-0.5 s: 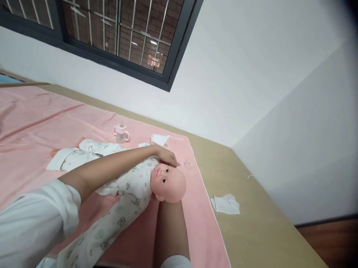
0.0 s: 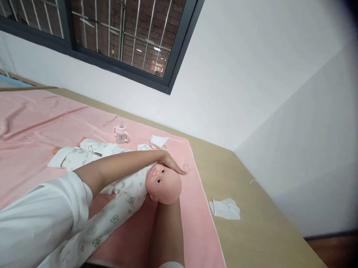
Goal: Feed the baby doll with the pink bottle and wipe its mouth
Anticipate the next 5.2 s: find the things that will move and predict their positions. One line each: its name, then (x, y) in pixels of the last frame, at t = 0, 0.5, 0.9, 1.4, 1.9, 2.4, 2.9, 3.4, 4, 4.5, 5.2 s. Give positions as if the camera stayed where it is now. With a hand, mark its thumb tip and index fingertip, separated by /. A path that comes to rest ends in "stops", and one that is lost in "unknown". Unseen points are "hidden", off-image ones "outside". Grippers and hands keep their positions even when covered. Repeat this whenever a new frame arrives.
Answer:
baby doll in white pajamas: (130, 181) (131, 184) (131, 182) (125, 176) stops
white tissue: (159, 141) (159, 141) (159, 141) (160, 140) (175, 143) (173, 157) (164, 155) (155, 153) (148, 178) (150, 181) (150, 178)
left hand: (185, 178)/(174, 185) (184, 179)/(183, 176) (173, 169)/(172, 168) (163, 156)/(162, 149) (171, 150)/(171, 144) (164, 151)/(164, 152) (162, 155)/(159, 158) (153, 148)/(157, 149) (157, 177)/(148, 171) (154, 176)/(147, 173) (152, 172)/(148, 171)

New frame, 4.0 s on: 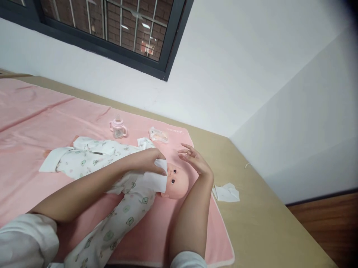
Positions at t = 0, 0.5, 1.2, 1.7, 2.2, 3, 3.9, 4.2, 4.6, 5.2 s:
white tissue: (156, 176) (158, 179) (158, 175) (160, 171) (161, 169) (161, 170) (163, 173) (163, 173) (162, 172) (160, 170)
left hand: (167, 175)/(156, 169) (162, 174)/(155, 171) (159, 169)/(155, 169) (156, 164)/(160, 167) (159, 161)/(165, 164) (157, 163)/(166, 169) (158, 173)/(160, 174) (159, 172)/(155, 177) (158, 170)/(154, 175) (160, 166)/(158, 168)
right hand: (183, 154)/(182, 144) (174, 156)/(171, 150) (174, 152)/(173, 149) stops

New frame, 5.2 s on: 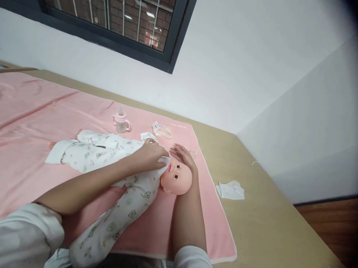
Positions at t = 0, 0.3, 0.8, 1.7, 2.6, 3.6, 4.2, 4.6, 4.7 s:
left hand: (163, 161)/(161, 163) (163, 161)/(165, 162) (164, 158)/(167, 163) (165, 157)/(169, 162) (163, 160)/(169, 163) (160, 164)/(167, 169) (162, 162)/(160, 166) (162, 160)/(160, 164) (163, 160)/(163, 163)

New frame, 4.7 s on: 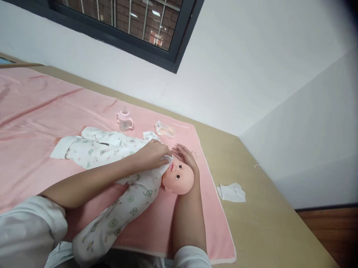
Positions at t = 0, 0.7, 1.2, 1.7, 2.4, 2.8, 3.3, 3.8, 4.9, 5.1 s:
white tissue: (167, 163) (168, 162) (169, 166) (169, 161) (163, 144) (157, 135) (167, 132) (160, 124) stops
left hand: (165, 159)/(165, 162) (168, 156)/(172, 159) (161, 162)/(174, 167) (165, 157)/(172, 160) (165, 155)/(170, 134) (156, 135)/(156, 122) (122, 107)/(119, 102) (120, 109)/(116, 104) (122, 116)/(118, 108) (123, 119)/(119, 109)
right hand: (180, 147)/(180, 143) (179, 147)/(180, 144) (179, 147)/(178, 145) (180, 147)/(179, 143) (176, 140)/(170, 137) (179, 136)/(172, 133) (180, 131)/(173, 127) (170, 130)/(171, 126) (172, 126)/(172, 122) (175, 125)/(176, 122)

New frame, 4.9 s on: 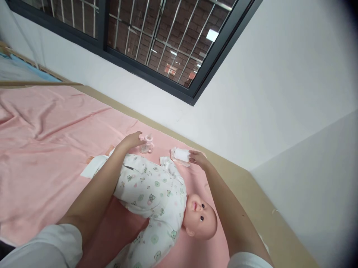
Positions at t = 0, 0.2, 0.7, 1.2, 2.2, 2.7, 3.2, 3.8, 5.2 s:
pink baby bottle: (147, 144) (147, 144) (146, 143) (142, 144) (161, 147) (184, 173) stops
clear bottle cap: (207, 186) (207, 186) (216, 180) (208, 188) (217, 183) (205, 173) (202, 175) (198, 174) (199, 173)
left hand: (146, 142)/(142, 133) (146, 144)/(143, 134) (144, 149)/(145, 134) (143, 148)/(141, 139) (160, 153)/(167, 137) (181, 184)/(196, 164) (184, 186)/(199, 166) (180, 184)/(197, 169) (181, 182)/(195, 168)
right hand: (189, 156)/(188, 152) (192, 156)/(193, 153) (217, 178)/(213, 174) (204, 185)/(214, 182) (212, 180)/(219, 179) (204, 183)/(210, 166) (206, 182)/(206, 165) (200, 180)/(201, 167) (200, 178)/(201, 166)

